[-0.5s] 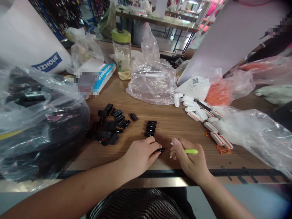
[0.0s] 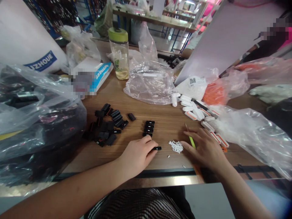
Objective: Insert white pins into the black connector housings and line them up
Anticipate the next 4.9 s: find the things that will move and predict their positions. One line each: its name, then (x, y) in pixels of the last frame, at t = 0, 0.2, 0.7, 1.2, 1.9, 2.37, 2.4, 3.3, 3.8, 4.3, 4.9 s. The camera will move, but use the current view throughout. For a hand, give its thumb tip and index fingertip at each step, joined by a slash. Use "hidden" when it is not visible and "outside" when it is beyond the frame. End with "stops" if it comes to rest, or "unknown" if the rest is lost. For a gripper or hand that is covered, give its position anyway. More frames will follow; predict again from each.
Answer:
green-handled pick tool: (191, 139) (191, 139) (191, 139) (191, 139) (191, 139) (191, 139) (191, 139) (181, 125) (179, 122) (178, 140) (177, 141)
small white pin: (168, 156) (168, 156) (168, 156) (164, 153) (156, 149) hidden hidden hidden hidden hidden hidden
right hand: (183, 142)/(185, 133) (180, 151)/(178, 150) (170, 155)/(171, 160) (167, 154)/(166, 157) (158, 148)/(158, 153) (184, 142)/(182, 139) (188, 141)/(188, 139) (180, 125)/(179, 124) (178, 120)/(177, 122) (180, 133)/(176, 142) (177, 136)/(173, 144)

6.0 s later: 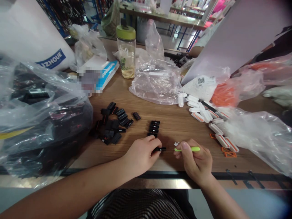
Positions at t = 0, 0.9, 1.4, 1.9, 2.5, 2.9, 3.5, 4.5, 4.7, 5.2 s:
green-handled pick tool: (183, 149) (198, 134) (201, 124) stops
black connector housing: (161, 150) (162, 150) (165, 152) (162, 152) (161, 152) (156, 153) (150, 147) stops
bunch of black housings: (109, 131) (109, 131) (109, 131) (109, 127) (109, 129) (125, 128) (127, 125) hidden hidden (19, 82)
left hand: (159, 151)/(160, 152) (159, 152)/(160, 152) (161, 154)/(159, 152) (119, 138)/(115, 137) (113, 132)/(112, 130) (129, 136)/(130, 128) (127, 130)/(129, 124) (128, 126)/(129, 128) (117, 116)/(120, 117) (21, 76)/(29, 73)
right hand: (181, 146)/(178, 152) (194, 133)/(191, 129) (165, 156)/(160, 150) (163, 155)/(159, 150) (161, 152)/(159, 149) (156, 154)/(153, 151) (150, 149)/(147, 146) (146, 147)/(146, 144) (146, 148)/(146, 143) (147, 149)/(146, 145)

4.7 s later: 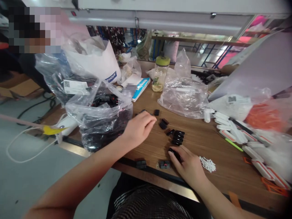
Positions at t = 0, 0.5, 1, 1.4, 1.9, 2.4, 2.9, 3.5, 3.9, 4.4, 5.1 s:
black connector housing: (173, 152) (173, 153) (165, 160) (168, 159) (172, 158) (179, 163) (168, 140) (114, 91) hidden hidden hidden
row of black housings with white pins: (178, 138) (178, 138) (178, 138) (178, 138) (178, 138) (178, 138) (184, 140) stops
small cluster of black housings: (146, 117) (146, 117) (146, 117) (146, 117) (146, 117) (146, 117) (146, 117) (146, 117) (153, 121) (155, 120) hidden
left hand: (153, 121)/(155, 122) (111, 91)/(112, 89) (144, 157)/(146, 158) (146, 131)/(144, 127) (171, 153)/(171, 149) (180, 167)/(176, 160) (170, 145)/(169, 142) (125, 90)/(123, 86) (159, 122)/(153, 115) (159, 119)/(158, 121) (134, 81)/(135, 78)
right hand: (171, 153)/(170, 150) (172, 155)/(170, 151) (160, 169)/(158, 157) (162, 166)/(159, 158) (187, 158)/(186, 150) (180, 146)/(179, 126) (181, 144)/(179, 132) (179, 143)/(179, 132) stops

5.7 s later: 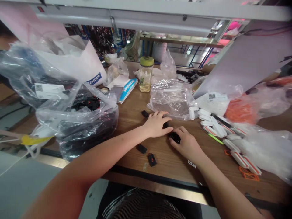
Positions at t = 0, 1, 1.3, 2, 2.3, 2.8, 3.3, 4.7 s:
row of black housings with white pins: (175, 137) (183, 133) (181, 133) (181, 133) (181, 133) (181, 133) (178, 136) (91, 100)
black connector housing: (145, 114) (145, 114) (145, 114) (145, 114) (145, 114) (145, 114) (165, 130) hidden
left hand: (173, 129)/(172, 121) (161, 108)/(162, 107) (89, 74)/(88, 72) (155, 158)/(157, 158) (125, 102)/(129, 100) (135, 113)/(137, 113) (166, 121)/(169, 127) (103, 95)/(98, 97)
right hand: (171, 138)/(171, 134) (178, 134)/(177, 129) (177, 134)/(176, 129) (177, 134)/(177, 129) (177, 134)/(177, 129) (177, 134)/(176, 128) (173, 137)/(171, 128) (184, 129)/(189, 116)

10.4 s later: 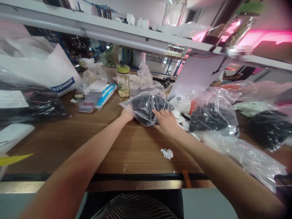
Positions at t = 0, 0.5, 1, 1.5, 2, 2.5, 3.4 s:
empty clear plastic bag with label: hidden (139, 115) (127, 139) (127, 141) (127, 141) (127, 141) (95, 124)
small clear bag of black parts: (151, 106) (147, 97) (151, 99) (153, 106) (153, 107) (153, 106) (149, 101)
smartphone: (89, 102) (89, 102) (89, 102) (89, 102) (90, 99) (94, 97) (100, 93)
right hand: (158, 123)/(154, 110) (161, 102)/(159, 99) (165, 101)/(163, 96) (166, 115)/(164, 106) (166, 115)/(164, 107) (165, 114)/(163, 106) (181, 123)/(178, 123)

